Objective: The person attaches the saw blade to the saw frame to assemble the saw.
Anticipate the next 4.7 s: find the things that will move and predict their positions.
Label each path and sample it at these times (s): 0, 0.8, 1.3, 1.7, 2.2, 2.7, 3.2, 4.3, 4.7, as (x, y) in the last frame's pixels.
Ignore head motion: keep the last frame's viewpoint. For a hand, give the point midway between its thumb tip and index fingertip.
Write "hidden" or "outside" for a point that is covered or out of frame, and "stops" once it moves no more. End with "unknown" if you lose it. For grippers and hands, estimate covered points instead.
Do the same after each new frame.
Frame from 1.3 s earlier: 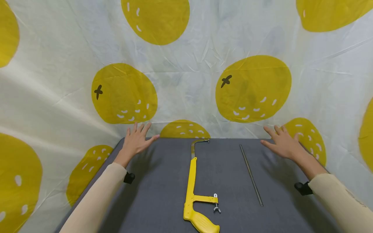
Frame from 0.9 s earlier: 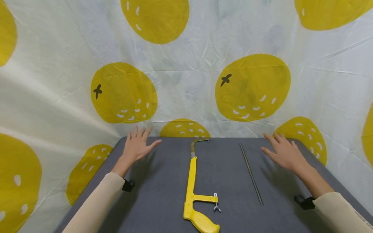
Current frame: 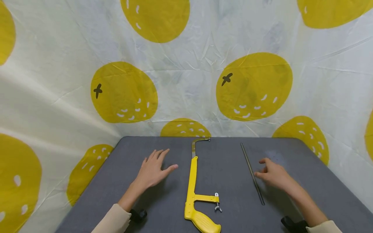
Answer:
thin metal saw blade: (252, 173) (252, 173) (252, 172) (252, 172) (252, 174) (253, 172) (245, 171) (225, 169) (219, 167)
left hand: (176, 158) (205, 180) (211, 189) (211, 198) (211, 203) stops
right hand: (261, 168) (257, 177) (259, 179) (257, 179) (258, 182) (260, 180) (251, 178) (231, 177) (226, 176)

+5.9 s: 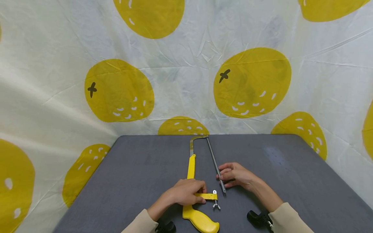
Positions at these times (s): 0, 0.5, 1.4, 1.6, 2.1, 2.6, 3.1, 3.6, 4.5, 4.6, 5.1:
right hand: (223, 173) (219, 174) (217, 176) (217, 176) (218, 177) (217, 176) (218, 179) (218, 179) (217, 179) (217, 180) (219, 194)

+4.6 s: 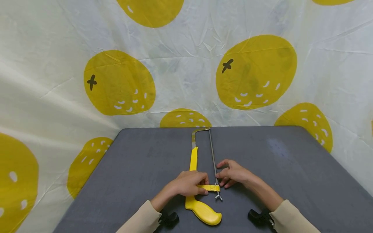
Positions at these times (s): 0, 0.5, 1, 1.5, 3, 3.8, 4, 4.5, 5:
right hand: (220, 172) (222, 186) (225, 200) (224, 200) (223, 202) (225, 202) (225, 202) (225, 202) (222, 201)

